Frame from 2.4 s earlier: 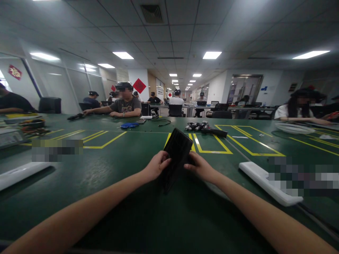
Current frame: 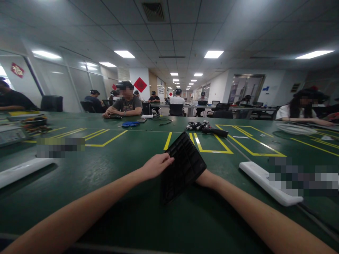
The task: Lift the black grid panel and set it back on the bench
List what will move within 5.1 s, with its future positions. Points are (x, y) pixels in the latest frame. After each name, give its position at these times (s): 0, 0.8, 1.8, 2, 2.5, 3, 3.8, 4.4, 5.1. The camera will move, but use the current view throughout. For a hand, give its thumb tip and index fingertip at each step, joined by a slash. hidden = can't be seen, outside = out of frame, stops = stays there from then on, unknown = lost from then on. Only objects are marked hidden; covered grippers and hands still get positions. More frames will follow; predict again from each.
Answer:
black grid panel: (181, 167) (181, 167) (114, 148) (113, 149) (113, 149) (113, 149) (113, 149) (134, 142) (183, 164)
small black box with white label: hidden hidden (215, 152) (217, 153) (217, 153) (217, 153) (217, 153) (207, 151) hidden
left hand: (173, 160)/(169, 166) (174, 170)/(173, 161) (120, 143)/(120, 145) (138, 145)/(141, 141) (161, 156)/(160, 150) (175, 170)/(177, 166) (120, 137)/(121, 139) (134, 145)/(127, 148) (176, 165)/(174, 160)
right hand: (183, 171)/(175, 165) (183, 172)/(174, 166) (212, 154)/(217, 150) (207, 151)/(212, 141) (187, 165)/(189, 156) (189, 164)/(187, 156) (214, 154)/(216, 151) (206, 154)/(206, 149) (182, 167)/(174, 161)

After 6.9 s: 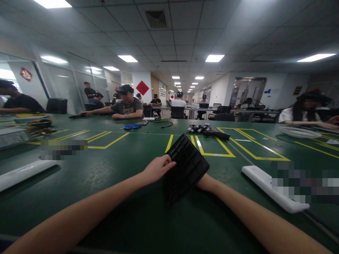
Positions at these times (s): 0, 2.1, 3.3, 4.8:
black grid panel: (184, 169) (108, 151) (105, 152) (125, 145)
small black box with white label: hidden (217, 156) (218, 156) (210, 154)
left hand: (175, 163)/(170, 167) (119, 145)/(121, 145) (155, 156)/(151, 155) (127, 145)/(119, 152)
right hand: (182, 173)/(174, 164) (211, 154)/(216, 146) (217, 157)/(220, 155) (210, 156)/(211, 152)

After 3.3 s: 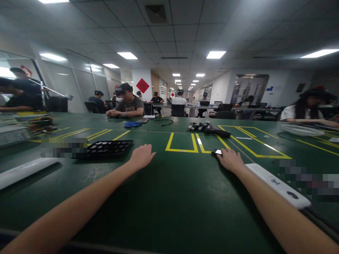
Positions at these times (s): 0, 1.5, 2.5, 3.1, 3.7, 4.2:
black grid panel: (104, 149) (124, 142) (185, 166) stops
small black box with white label: (219, 154) (211, 151) hidden hidden hidden hidden
left hand: (155, 154)/(151, 152) (126, 143)/(119, 149) (179, 166)/(175, 162) (171, 157)/(168, 161) (175, 161)/(173, 162) (174, 162)/(171, 164)
right hand: (218, 155)/(221, 153) (211, 154)/(212, 149) (184, 169)/(177, 162) (184, 171)/(175, 161) (183, 171)/(175, 165) (183, 170)/(175, 162)

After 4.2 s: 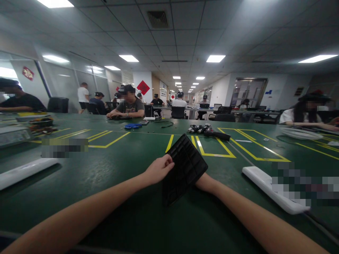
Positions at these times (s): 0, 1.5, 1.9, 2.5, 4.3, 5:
black grid panel: (183, 169) (177, 153) (114, 146) (115, 149) stops
left hand: (174, 163)/(172, 166) (164, 154)/(161, 152) (122, 145)/(112, 150) (145, 152)/(151, 150) (184, 153)/(184, 155) (142, 132)/(141, 132)
right hand: (183, 172)/(175, 163) (191, 163)/(187, 154) (217, 156)/(219, 154) (196, 159)/(198, 149) (218, 157)/(219, 153) (220, 157)/(220, 154)

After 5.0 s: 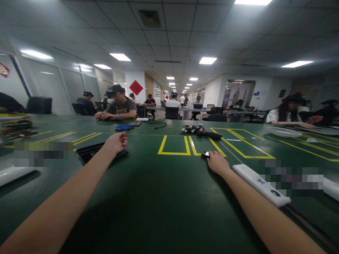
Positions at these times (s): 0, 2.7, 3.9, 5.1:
black grid panel: (101, 154) (170, 170) (169, 172) hidden
left hand: (128, 135)/(127, 135) (147, 156)/(145, 158) (159, 167)/(160, 170) (155, 167)/(155, 165)
right hand: (208, 158)/(209, 155) (173, 174)/(166, 168) (172, 174)/(166, 163) unknown

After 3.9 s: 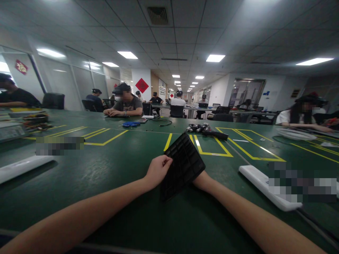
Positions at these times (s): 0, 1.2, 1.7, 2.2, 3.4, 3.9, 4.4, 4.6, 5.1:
black grid panel: (181, 166) hidden (180, 164) (120, 142) (114, 148) (114, 148) (144, 144) (155, 143) (186, 166)
small black box with white label: hidden hidden hidden (215, 152) (213, 156) (214, 155) (212, 154) (201, 154) hidden
left hand: (171, 161)/(172, 164) (168, 160)/(167, 158) (172, 165)/(169, 160) (126, 143)/(117, 147) (156, 156)/(152, 157) (124, 137)/(126, 139) unknown

